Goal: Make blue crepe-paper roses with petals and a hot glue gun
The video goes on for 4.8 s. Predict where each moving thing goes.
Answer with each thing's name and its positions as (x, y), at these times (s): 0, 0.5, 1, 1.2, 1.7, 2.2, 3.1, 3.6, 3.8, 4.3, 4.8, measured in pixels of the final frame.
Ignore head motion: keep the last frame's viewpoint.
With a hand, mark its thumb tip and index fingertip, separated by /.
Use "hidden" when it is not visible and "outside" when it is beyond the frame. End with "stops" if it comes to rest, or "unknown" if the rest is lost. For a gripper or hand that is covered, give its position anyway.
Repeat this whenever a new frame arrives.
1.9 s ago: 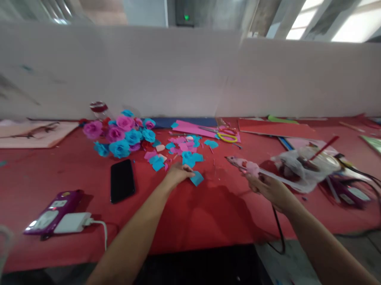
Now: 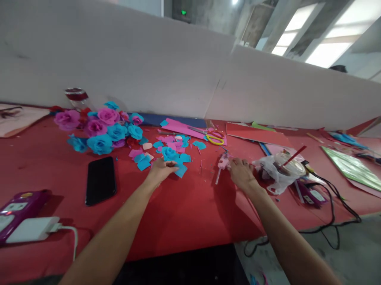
blue crepe-paper rose: (170, 154) (176, 162) (156, 137) (163, 139) (172, 145) (173, 149) (178, 151) (176, 150) stops
blue paper petal: (180, 169) (182, 172) (189, 150) (192, 140) (185, 151) (186, 152) (187, 152) hidden hidden hidden hidden
left hand: (178, 168)/(175, 167) (180, 165)/(179, 163) (162, 145)/(164, 152) (169, 148)/(170, 154) (179, 154)/(179, 158) (181, 156)/(181, 160) (184, 159)/(181, 161) (181, 158)/(179, 161) (181, 157)/(182, 160) (180, 157)/(177, 163) (181, 157)/(179, 159)
right hand: (228, 166)/(226, 161) (185, 168)/(186, 170) unknown

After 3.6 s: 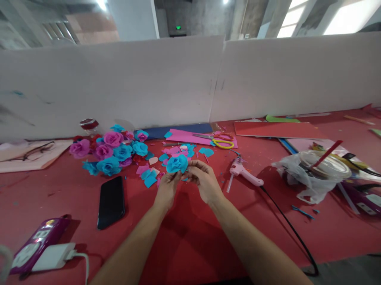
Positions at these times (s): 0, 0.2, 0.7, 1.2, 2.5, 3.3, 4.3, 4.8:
right hand: (187, 168)/(187, 166) (188, 165)/(188, 166) (189, 165)/(187, 168) (187, 166)/(186, 167) (186, 169)/(183, 169) (181, 175)/(179, 175) (181, 173)/(177, 168) (186, 167)/(186, 169)

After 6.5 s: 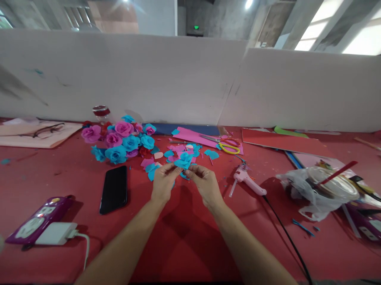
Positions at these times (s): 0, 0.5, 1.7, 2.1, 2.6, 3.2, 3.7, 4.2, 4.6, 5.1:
blue crepe-paper rose: (184, 162) (185, 161) (188, 168) (187, 170) (188, 158) (185, 160) (186, 167) (176, 158) (177, 161) (181, 166)
left hand: (183, 166)/(184, 164) (186, 169)/(186, 166) (174, 163)/(176, 154) (176, 165)/(175, 154) (183, 167)/(182, 163) (185, 168)/(184, 164) (189, 176)/(185, 178) (184, 168)/(181, 168) (185, 170)/(182, 166) (186, 172)/(183, 172)

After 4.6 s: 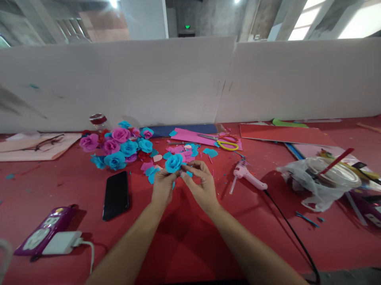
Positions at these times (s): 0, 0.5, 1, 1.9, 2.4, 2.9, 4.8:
blue crepe-paper rose: (174, 163) (178, 168) (168, 164) (147, 150) (167, 154) hidden (165, 138)
left hand: (183, 171)/(179, 167) (184, 173)/(181, 173) (169, 167)/(169, 169) (158, 159)/(159, 161) (174, 165)/(175, 165) unknown
right hand: (183, 173)/(180, 165) (185, 173)/(184, 170) (184, 179)/(179, 178) (238, 178)/(229, 171) (255, 185)/(251, 175) (192, 167)/(195, 164) (197, 162)/(194, 162)

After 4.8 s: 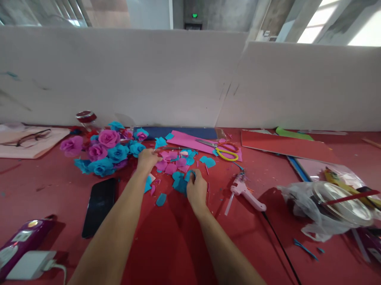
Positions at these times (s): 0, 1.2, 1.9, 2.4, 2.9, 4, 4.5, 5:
pink hot glue gun: (241, 188) (241, 188) (241, 188) (241, 188) (241, 188) (241, 188) (240, 187) (254, 200)
blue crepe-paper rose: (160, 143) (155, 142) (157, 167) (151, 165) (154, 165) (161, 167) (178, 186) (177, 187)
blue paper petal: (190, 176) (195, 171) (188, 177) (192, 177) (192, 175) (176, 184) (191, 210) (190, 215)
left hand: (164, 158)/(163, 153) (166, 156)/(164, 150) (174, 180)/(168, 179) (167, 178)/(162, 177) (166, 178)/(162, 178) (173, 182)/(169, 180) (190, 205)/(187, 203) (189, 210)/(186, 208)
right hand: (193, 174)/(189, 172) (200, 169)/(197, 168) (192, 171)/(187, 174) (200, 171)/(195, 168) (197, 170)/(194, 167) (190, 180)/(187, 178) (248, 206)/(246, 190) (247, 214)/(246, 207)

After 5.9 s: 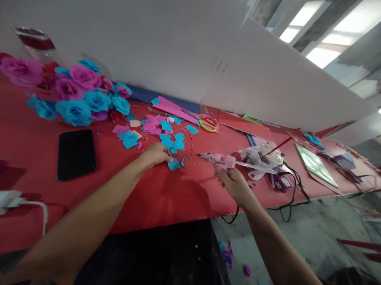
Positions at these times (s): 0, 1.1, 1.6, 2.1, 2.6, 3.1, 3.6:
pink hot glue gun: (224, 161) (195, 174) (199, 171) (200, 172) (213, 149) (219, 149) (219, 149)
blue crepe-paper rose: (167, 142) (166, 142) (167, 142) (167, 142) (167, 127) (169, 122) (167, 121)
blue paper petal: (173, 165) (171, 166) (171, 167) (171, 168) (171, 147) (183, 132) (190, 128)
left hand: (173, 159)/(171, 158) (171, 164)/(170, 161) (171, 164)/(170, 161) (172, 165)/(171, 162) (169, 145)/(166, 144) (170, 133)/(168, 134) (173, 132)/(171, 135)
right hand: (218, 167)/(218, 175) (191, 180)/(186, 178) (195, 178)/(192, 181) (197, 178)/(194, 182) (211, 151)/(207, 140) (187, 131)/(182, 132) (196, 128)/(194, 130)

